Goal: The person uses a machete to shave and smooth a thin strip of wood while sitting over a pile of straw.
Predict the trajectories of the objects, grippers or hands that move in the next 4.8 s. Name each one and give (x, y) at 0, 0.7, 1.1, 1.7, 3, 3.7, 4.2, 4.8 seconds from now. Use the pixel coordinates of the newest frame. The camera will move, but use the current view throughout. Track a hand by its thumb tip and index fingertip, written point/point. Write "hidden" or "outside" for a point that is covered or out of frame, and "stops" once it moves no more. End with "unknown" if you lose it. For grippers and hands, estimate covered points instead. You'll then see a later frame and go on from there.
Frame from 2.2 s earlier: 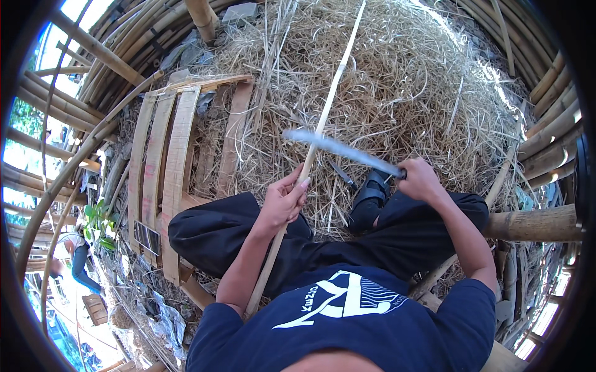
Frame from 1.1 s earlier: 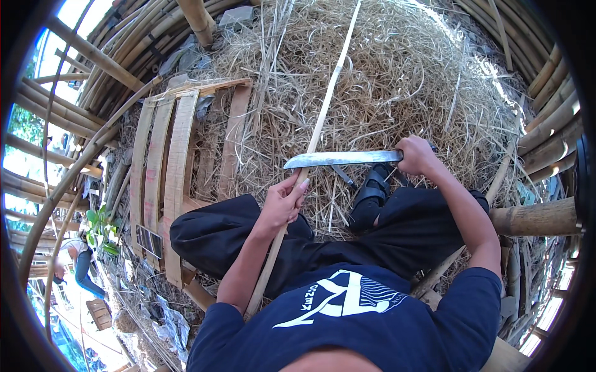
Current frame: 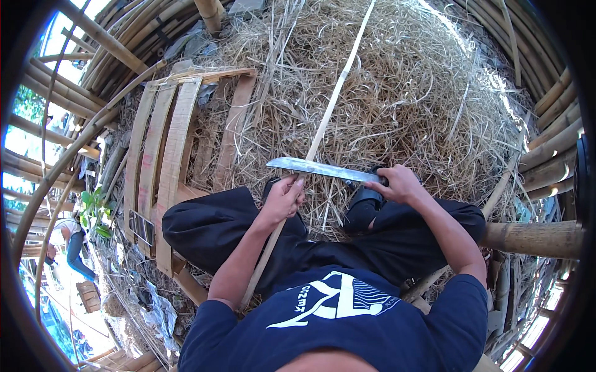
machete with black handle: (335, 171) (409, 92) (335, 164) (351, 149) (334, 152) (333, 156) (341, 149) (353, 143)
left hand: (302, 180)/(308, 181) (296, 188)/(304, 185) (302, 185)/(301, 177) (301, 186)/(301, 177) (297, 165)/(292, 162) (285, 139)/(292, 140) (293, 130)/(297, 133) (290, 137)/(301, 143)
right hand: (367, 182)/(382, 180) (423, 127)/(426, 139) (369, 176)/(382, 176) (376, 162)/(392, 159) (375, 167)/(378, 158) (361, 170)/(368, 159) (360, 165)/(380, 158) (370, 155)/(391, 146)

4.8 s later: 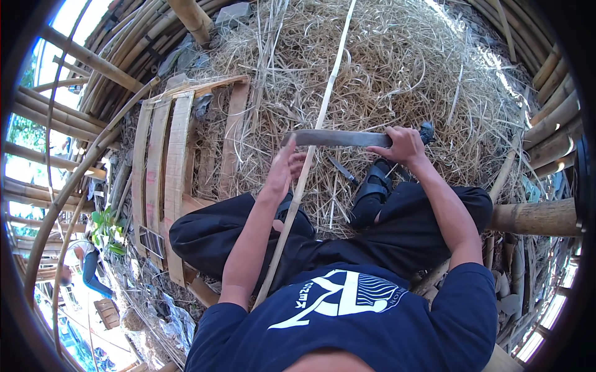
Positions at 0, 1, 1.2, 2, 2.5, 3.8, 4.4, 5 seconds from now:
machete with black handle: (352, 139) (355, 121) (348, 125) (358, 118) (354, 117) (342, 142) (338, 131) (337, 136)
long thin pale wood strip: (312, 149) (318, 149) (315, 146) (320, 141) stops
left hand: (287, 139)/(300, 143) (318, 158)/(325, 163) (315, 159)/(322, 164) (317, 165)/(323, 171) (316, 168)/(322, 174) (316, 173)/(319, 181) (315, 168)/(320, 174) (317, 160)/(315, 156)
right hand: (369, 149)/(391, 138) (374, 141)/(392, 149) (371, 145)/(386, 152) (374, 133)/(395, 141) (373, 135)/(392, 143) (365, 148)/(386, 149) (358, 146)/(380, 155) (356, 150)/(378, 161)

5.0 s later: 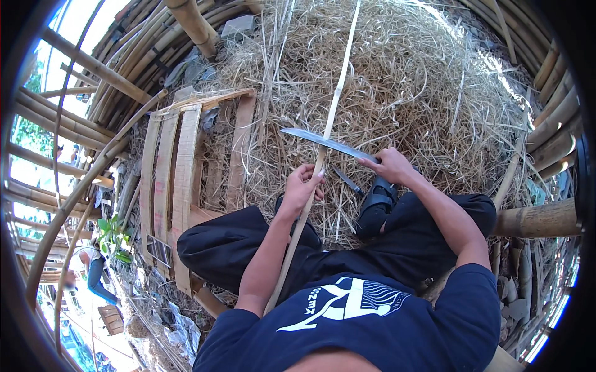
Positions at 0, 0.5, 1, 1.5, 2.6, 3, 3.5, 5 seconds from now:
machete with black handle: (342, 148) (342, 147) (327, 179) (328, 176) (354, 124) (329, 137) (337, 144) (368, 114)
long thin pale wood strip: (323, 150) (322, 154) (312, 154) (316, 149) (319, 145) (307, 154) (315, 152) (316, 155)
left hand: (322, 172)/(320, 168) (323, 210)/(310, 215) (309, 194)/(304, 199) (308, 191)/(303, 199) (308, 200)/(303, 206) (303, 191)/(297, 199) (312, 182)/(305, 192) (310, 193)/(303, 199)
right hand: (360, 161)/(383, 171) (360, 161)/(381, 170) (353, 188)/(375, 186) (353, 183)/(376, 179) (375, 139)/(392, 149) (367, 162)/(372, 163) (371, 167)/(373, 164) (393, 146)/(396, 146)

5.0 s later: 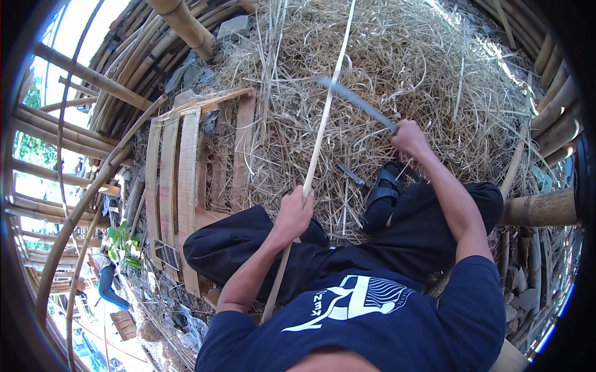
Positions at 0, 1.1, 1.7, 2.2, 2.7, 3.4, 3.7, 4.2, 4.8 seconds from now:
machete with black handle: (367, 108) (387, 93) (322, 165) (324, 154) (319, 157) (325, 139) (333, 133) (327, 139) (327, 162)
left hand: (312, 191)/(306, 197) (314, 189)/(306, 198) (317, 185)/(317, 177) (318, 187)/(312, 170) (319, 188)/(310, 169) (317, 190)/(308, 169) (318, 198)/(310, 177) (319, 215)/(310, 192) (313, 239)/(306, 213)
right hand: (395, 139)/(398, 138) (397, 130)/(402, 133) (343, 175)/(363, 176) (347, 165)/(366, 167) (348, 164)/(371, 167) (347, 154)/(370, 158) (351, 150)/(376, 155) (350, 154)/(374, 160) (351, 162)/(376, 161)

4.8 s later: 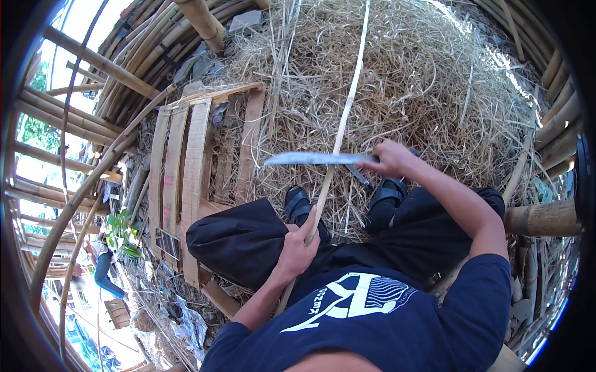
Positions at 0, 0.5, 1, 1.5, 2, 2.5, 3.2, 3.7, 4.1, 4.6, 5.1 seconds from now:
machete with black handle: (335, 159) (341, 119) (351, 98) (352, 104) (349, 117) (334, 163) (348, 123) (346, 126) (344, 127) (347, 125) (357, 108)
long thin pale wood strip: (336, 153) (336, 154) (335, 151) (336, 148) (337, 152) (334, 156) (335, 156) (336, 156) (333, 157) (332, 164) (330, 178)
left hand: (317, 234)/(312, 208) (315, 244)/(311, 213) (315, 245)/(313, 216) (317, 247)/(313, 218) (315, 246)/(311, 216) (313, 237)/(313, 207) (314, 241)/(312, 210) (321, 239)/(312, 214) (311, 237)/(317, 242) (312, 237)/(316, 248) (312, 237)/(316, 250)
right hand: (359, 160)/(383, 161) (363, 133)/(382, 145) (369, 120)/(388, 140) (366, 120)/(388, 137) (368, 127)/(390, 141) (355, 167)/(381, 167) (363, 143)/(384, 155) (364, 141)/(387, 151) (361, 140)/(382, 153) (363, 140)/(386, 147) (370, 124)/(392, 134)

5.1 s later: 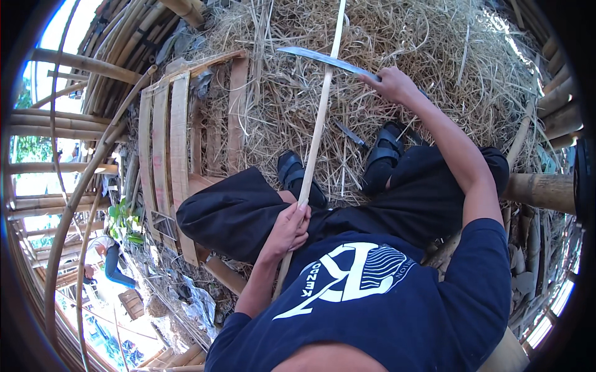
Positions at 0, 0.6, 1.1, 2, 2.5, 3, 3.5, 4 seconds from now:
machete with black handle: (342, 65) (319, 115) (305, 158) (324, 96) (323, 94) (317, 88) (321, 114) (319, 115)
long thin pale wood strip: (317, 139) (309, 144) (307, 144) (310, 140) (311, 138) (306, 133) stops
left hand: (302, 204)/(308, 217) (305, 188)/(300, 196) (304, 186)/(297, 189) (305, 186)/(299, 188) (305, 190)/(299, 191) (297, 192)/(292, 195) stops
right hand: (356, 80)/(382, 91) (336, 125)/(367, 118) (325, 165)/(359, 157) (339, 112)/(370, 120) (344, 106)/(373, 115) (343, 97)/(370, 101) (344, 113)/(371, 111) (344, 122)/(370, 121)

